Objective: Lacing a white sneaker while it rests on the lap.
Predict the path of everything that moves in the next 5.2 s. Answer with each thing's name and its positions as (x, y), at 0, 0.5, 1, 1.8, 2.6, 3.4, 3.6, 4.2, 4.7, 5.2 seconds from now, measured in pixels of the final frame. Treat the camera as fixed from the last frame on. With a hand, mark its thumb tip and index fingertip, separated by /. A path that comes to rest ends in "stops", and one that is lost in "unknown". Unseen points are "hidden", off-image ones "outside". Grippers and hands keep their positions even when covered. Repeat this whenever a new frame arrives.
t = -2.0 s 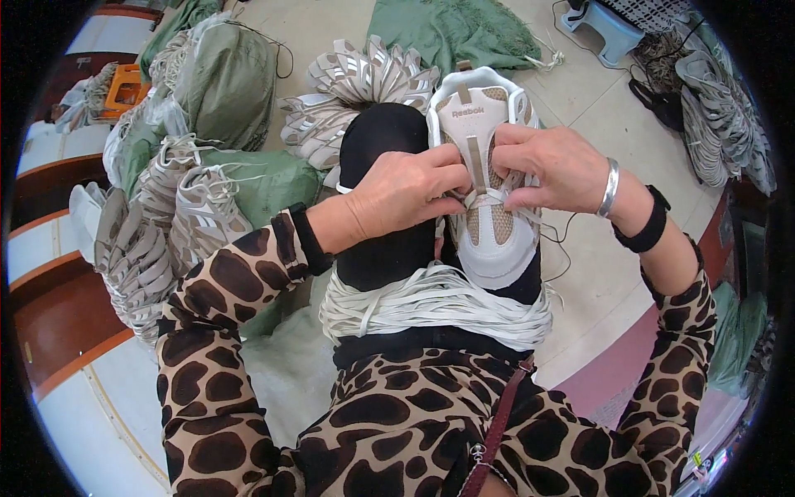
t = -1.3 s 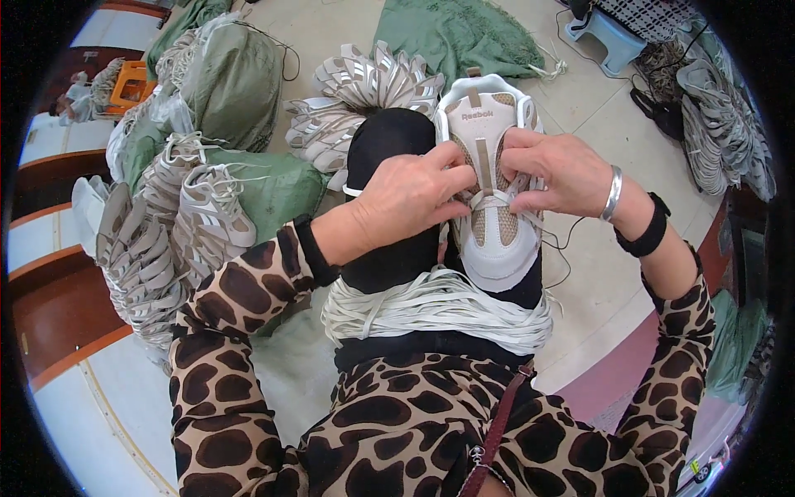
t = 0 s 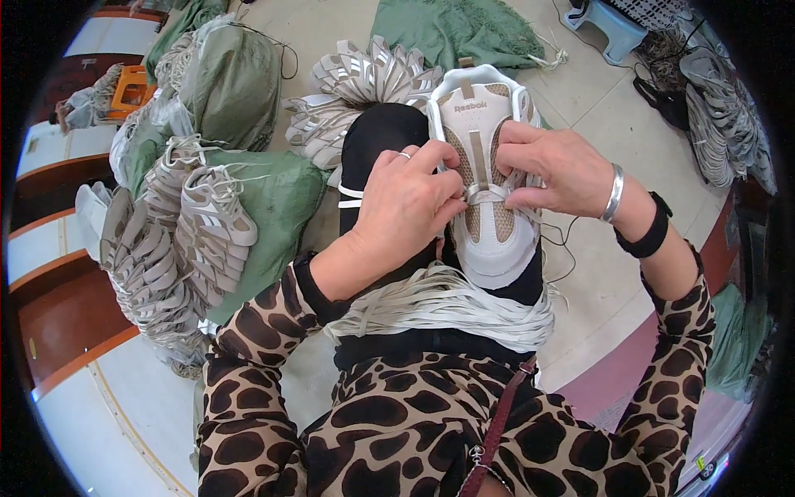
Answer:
white and beige Reebok sneaker: (486, 176) (488, 175) (489, 176) (490, 176) (485, 176) (477, 185) (480, 185) (470, 184) (479, 180) (437, 161)
left hand: (454, 209)/(446, 200) (445, 200)/(439, 200) (452, 208)/(444, 215) (453, 200)/(452, 174) (459, 212)/(455, 191) (455, 187)/(448, 184) (463, 177)/(455, 174) (492, 183)/(486, 176) (497, 158)/(493, 153) (459, 52)/(464, 53)
right hand: (515, 206)/(520, 173) (517, 204)/(522, 171) (518, 205)/(526, 171) (519, 203)/(524, 170) (510, 207)/(515, 174) (507, 205)/(504, 173) (524, 201)/(518, 173) (533, 201)/(532, 178) (533, 174)/(541, 176) (484, 23)/(485, 32)

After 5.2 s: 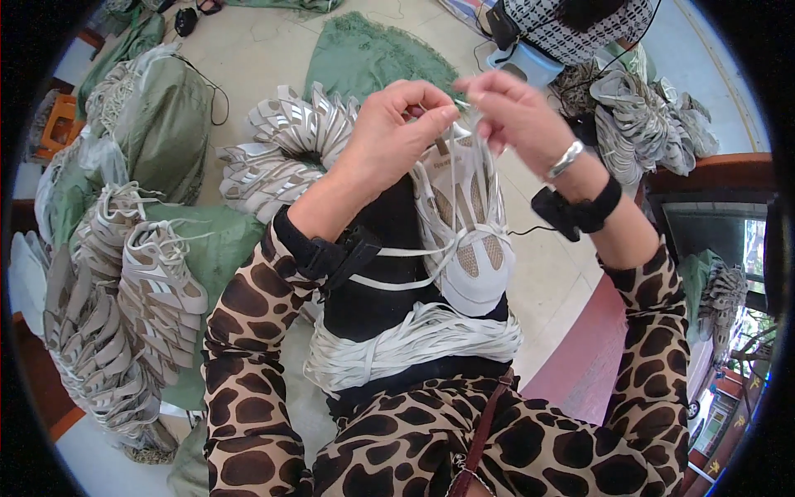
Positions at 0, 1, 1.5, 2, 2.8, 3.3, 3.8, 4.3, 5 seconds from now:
white shoelace: (460, 231) (452, 225) (468, 210) (464, 232) (468, 223) (462, 213) (468, 217) (454, 208) (477, 220)
right hand: (474, 91)/(472, 98) (420, 52)/(417, 82) (408, 9)/(406, 27) (444, 70)/(444, 96) (327, 24)/(328, 67) outside/(361, 11) outside outside (669, 77)/(677, 100)

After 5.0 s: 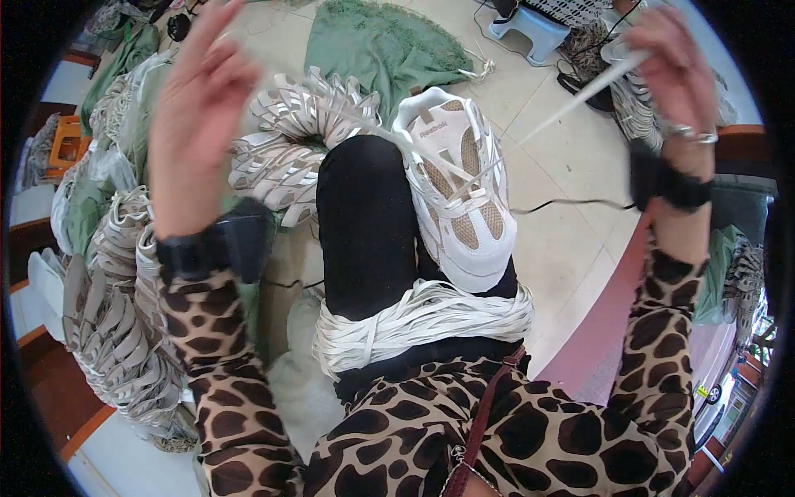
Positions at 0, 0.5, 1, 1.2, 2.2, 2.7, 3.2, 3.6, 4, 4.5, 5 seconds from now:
white shoelace: (467, 189) (429, 205) (462, 193) (463, 192) (464, 199) (467, 197) (467, 207) (464, 200) (460, 205) (458, 200) (482, 200)
left hand: (201, 28)/(239, 11) (26, 302)/(29, 281) (340, 160)/(343, 172) (380, 199)/(350, 195) (427, 212)/(420, 211) (436, 208)/(430, 208) (436, 214)/(426, 202) (443, 153)/(444, 157) (437, 114)/(434, 121) (437, 82)/(441, 87) (470, 186)/(471, 177)
right hand: (673, 27)/(685, 52) (746, 216)/(745, 199) (583, 170)/(569, 176) (521, 182)/(513, 189) (497, 185)/(502, 185) (506, 182)/(510, 176) (501, 198)/(505, 180) (487, 154)/(490, 156) (492, 171)/(499, 172) (489, 85)/(487, 87) (511, 188)/(514, 178)

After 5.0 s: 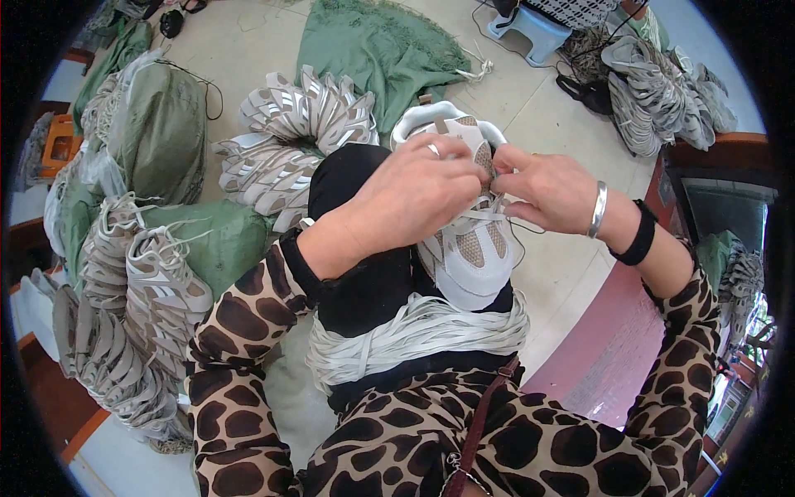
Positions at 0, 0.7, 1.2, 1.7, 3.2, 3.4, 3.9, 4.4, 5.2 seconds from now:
white and beige Reebok sneaker: (462, 209) (461, 204) (455, 199) (455, 199) (454, 209) stops
white shoelace: (476, 215) (473, 206) (442, 208) (445, 208) (457, 219) (456, 220) (451, 220) (451, 213) (446, 215)
left hand: (463, 201)/(464, 192) (464, 178)/(458, 174) (400, 15)/(404, 20) outside (445, 230)/(428, 214) (440, 229)/(437, 230) (454, 296)/(483, 275) (446, 137)/(453, 160) (405, 66)/(410, 92)
right hand: (507, 201)/(510, 191) (476, 173)/(480, 171) (408, 12)/(400, 24) unknown

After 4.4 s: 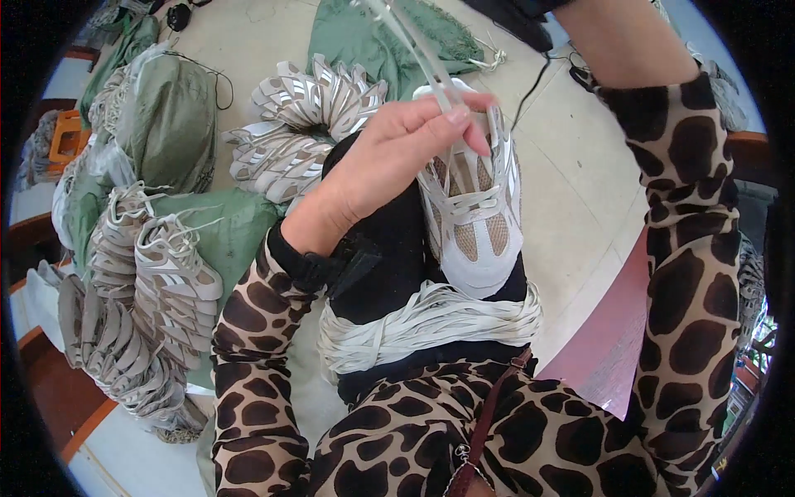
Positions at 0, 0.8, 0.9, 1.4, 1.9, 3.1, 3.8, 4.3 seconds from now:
left hand: (464, 117)/(470, 142) (423, 40)/(427, 69) (362, 90)/(322, 93) (91, 298)/(97, 290) (144, 222)/(141, 200) (405, 173)/(408, 177) (407, 200)/(406, 193) (422, 192)/(418, 191)
right hand: outside (453, 183)/(443, 185) (487, 162)/(482, 179) (746, 198)/(746, 194) (679, 195)/(670, 186) (508, 184)/(499, 156) (505, 170)/(497, 159) (517, 175)/(502, 154)

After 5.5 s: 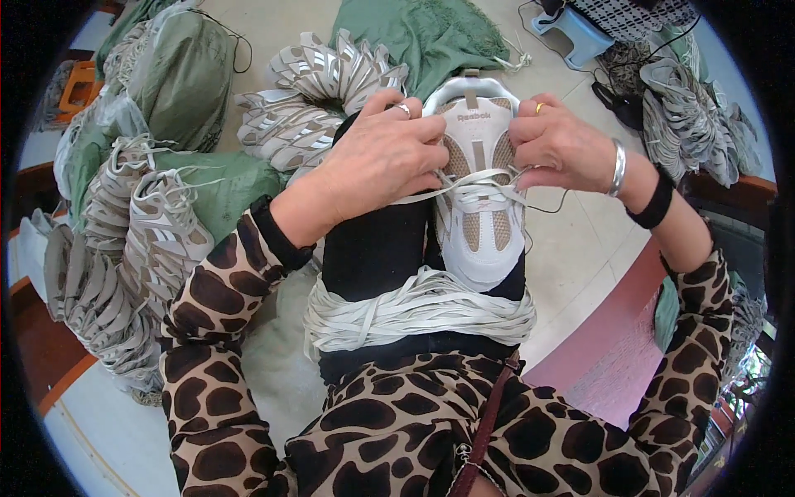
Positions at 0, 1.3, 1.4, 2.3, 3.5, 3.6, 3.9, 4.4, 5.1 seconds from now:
white and beige Reebok sneaker: (478, 183) (467, 163) (467, 163) (485, 177) stops
white shoelace: (479, 185) (457, 174) (474, 177) (494, 140) (483, 176) (483, 172) (484, 171) (496, 168) (484, 170)
right hand: (529, 192)/(538, 171) (447, 12)/(434, 51) outside/(472, 25) outside outside outside outside (702, 122)/(714, 126) (685, 190)/(678, 178)

